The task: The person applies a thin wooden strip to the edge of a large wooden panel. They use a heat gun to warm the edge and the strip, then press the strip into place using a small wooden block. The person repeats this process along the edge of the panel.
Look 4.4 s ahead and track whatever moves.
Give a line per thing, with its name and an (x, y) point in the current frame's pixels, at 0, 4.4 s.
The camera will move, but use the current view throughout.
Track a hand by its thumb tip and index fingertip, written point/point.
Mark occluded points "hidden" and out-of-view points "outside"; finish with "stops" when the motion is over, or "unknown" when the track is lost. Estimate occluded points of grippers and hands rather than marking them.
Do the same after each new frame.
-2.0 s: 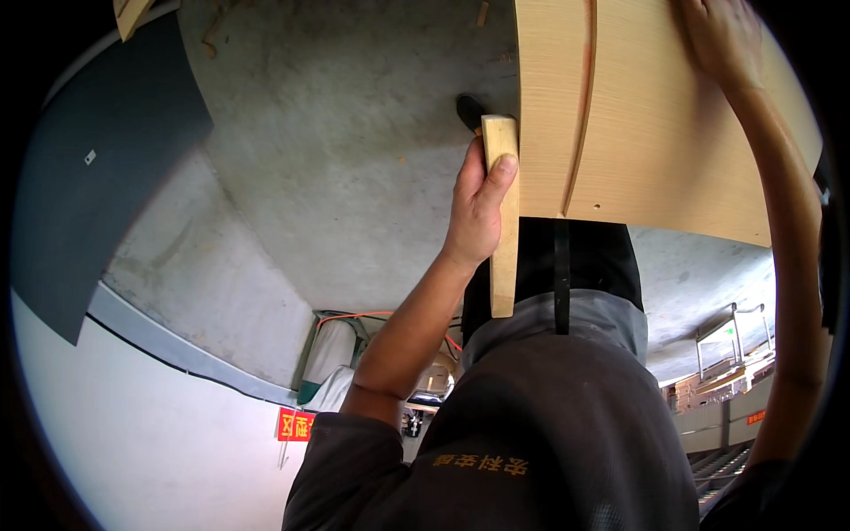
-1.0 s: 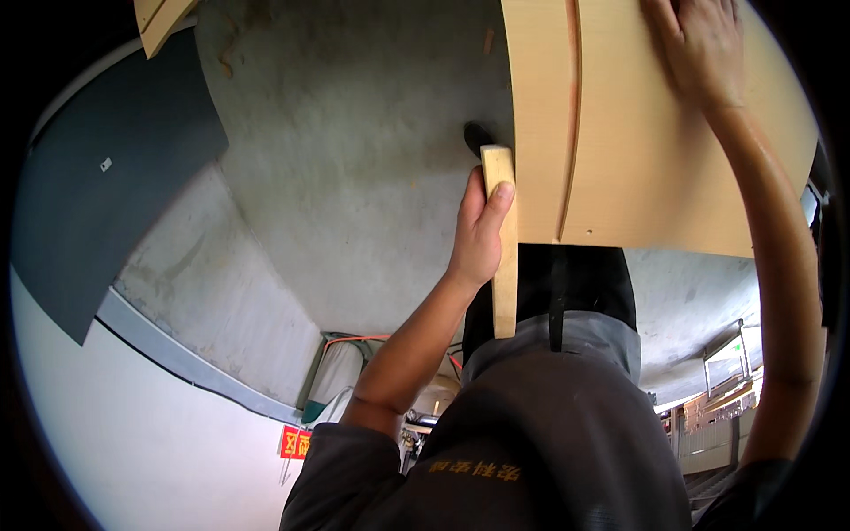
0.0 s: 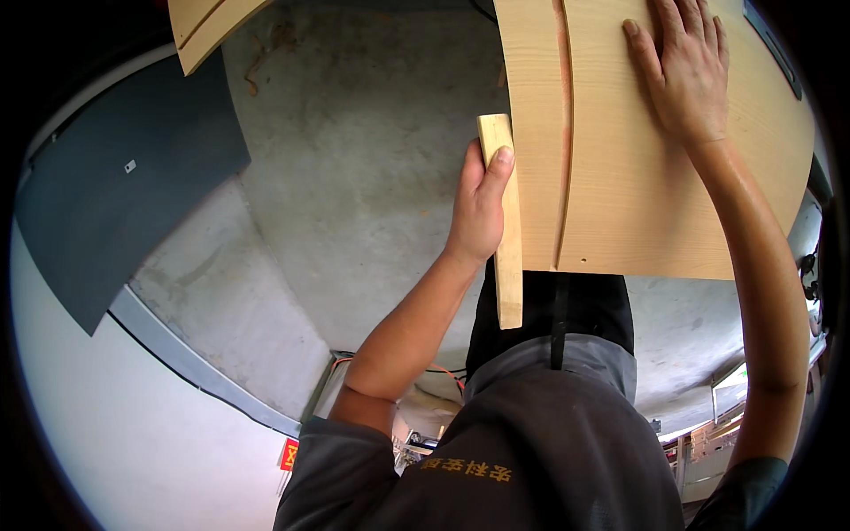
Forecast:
small wooden block: (506, 220) (499, 269)
left hand: (503, 145)/(514, 139) (524, 265)/(525, 236)
right hand: (640, 26)/outside (660, 20)/outside

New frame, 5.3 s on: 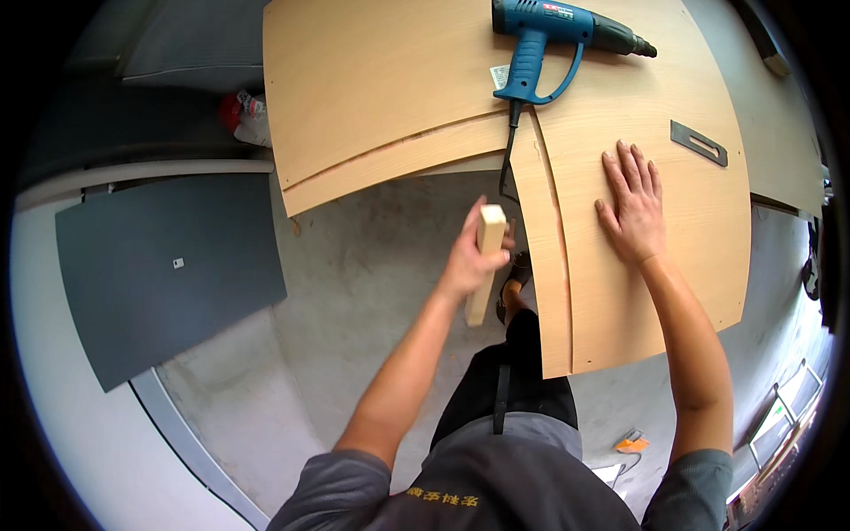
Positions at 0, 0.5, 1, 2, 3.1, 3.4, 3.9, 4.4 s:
small wooden block: (485, 264) (385, 258) (328, 74) (321, 82) stops
blue heat gun: (558, 27) (558, 27) (557, 37) (576, 228) (496, 407) (494, 410) (439, 286) (457, 233)
left hand: (509, 259)/(496, 211) (408, 211)/(406, 191) (381, 57)/(376, 26) (361, 179)/(397, 143) (516, 30)/(520, 3) stops
right hand: (604, 199)/(608, 151) (504, 237)/(508, 218) (522, 252)/(523, 253) (554, 285)/(584, 272) (472, 422)/(472, 405) (467, 437)/(466, 421) (385, 350)/(409, 352) (403, 328)/(426, 323)

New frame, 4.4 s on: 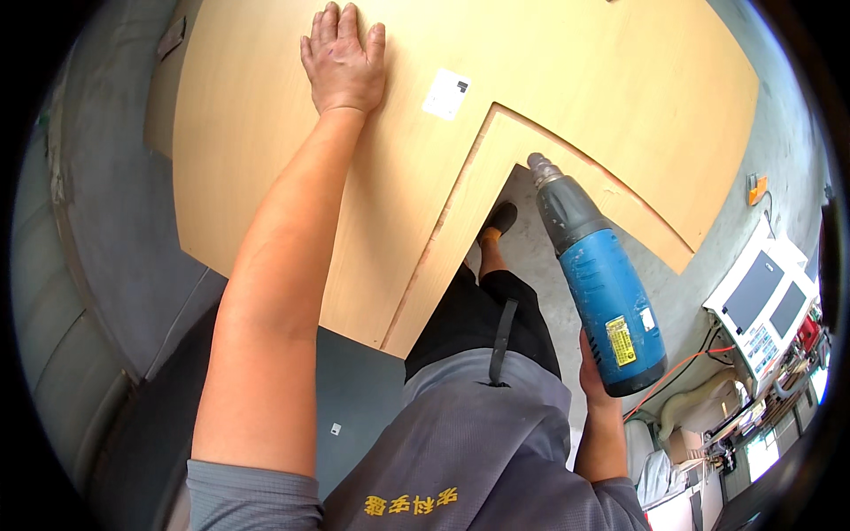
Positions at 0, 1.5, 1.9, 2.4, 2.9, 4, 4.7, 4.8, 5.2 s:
blue heat gun: (600, 281) (714, 360) (652, 416) (606, 442) (581, 437) (598, 496) (614, 363) (610, 351) (611, 325)
left hand: (379, 27)/(349, 6) (376, 36)/(347, 11) (404, 34)/(377, 14) (390, 190)/(483, 183) (254, 324)/(327, 281) (295, 212)/(406, 183) (366, 73)/(347, 47) stops
right hand: (579, 336)/(591, 317) (617, 351)/(625, 341) (613, 365)/(624, 350) (596, 384)/(618, 365) (586, 391)/(597, 381) (592, 416)/(620, 400) (588, 351)/(601, 330) (586, 344)/(600, 323) (587, 334)/(604, 312)

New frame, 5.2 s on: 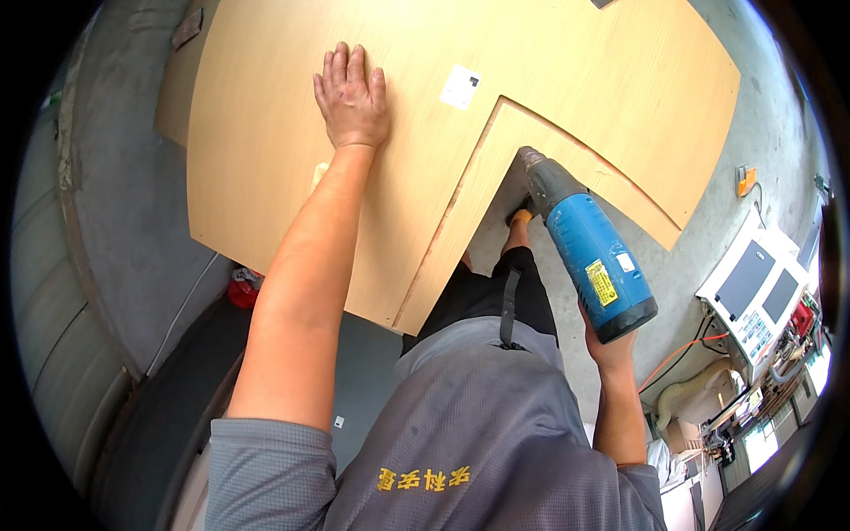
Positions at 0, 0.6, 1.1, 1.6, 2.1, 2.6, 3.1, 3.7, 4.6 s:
small wooden block: (319, 178) (319, 178) (319, 178) (319, 178) (319, 178) (319, 178) (319, 178) (319, 178) (367, 212)
blue heat gun: (591, 250) (594, 261) (593, 257) (579, 261) (601, 259) (609, 259) (729, 297) outside hidden
right hand: (579, 301)/(593, 279) (585, 309)/(597, 289) (586, 307)/(597, 287) (583, 314)/(582, 292) (588, 309)/(599, 287) (609, 316)/(619, 288) (708, 337)/(701, 335) (663, 1)/outside (338, 257)/(336, 250)

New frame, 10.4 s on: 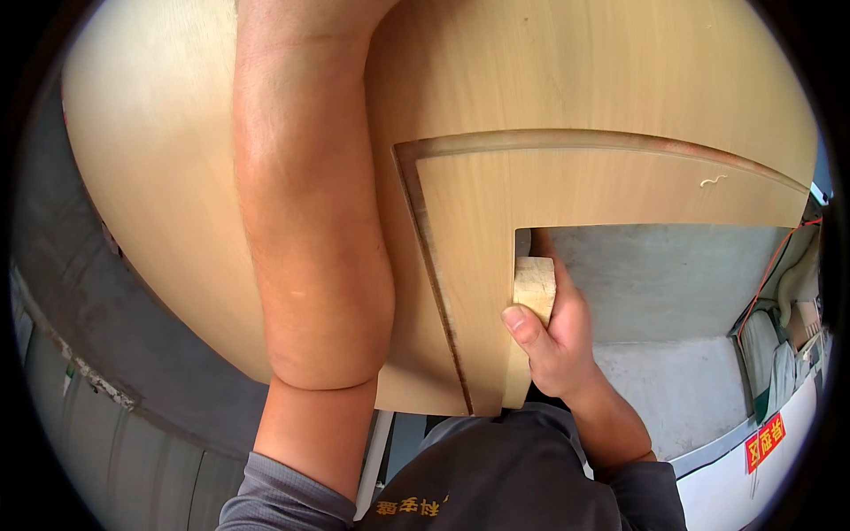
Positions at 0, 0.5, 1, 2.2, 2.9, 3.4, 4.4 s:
small wooden block: (526, 329) (529, 308) (526, 319) (573, 325) (604, 322) (632, 320) (567, 338)
right hand: (506, 302)/(518, 258) (504, 272)/(511, 222) (503, 272)/(515, 229) (564, 254)/(542, 225) (598, 255)/(568, 227) (638, 258)/(612, 240) (579, 258)/(559, 254)

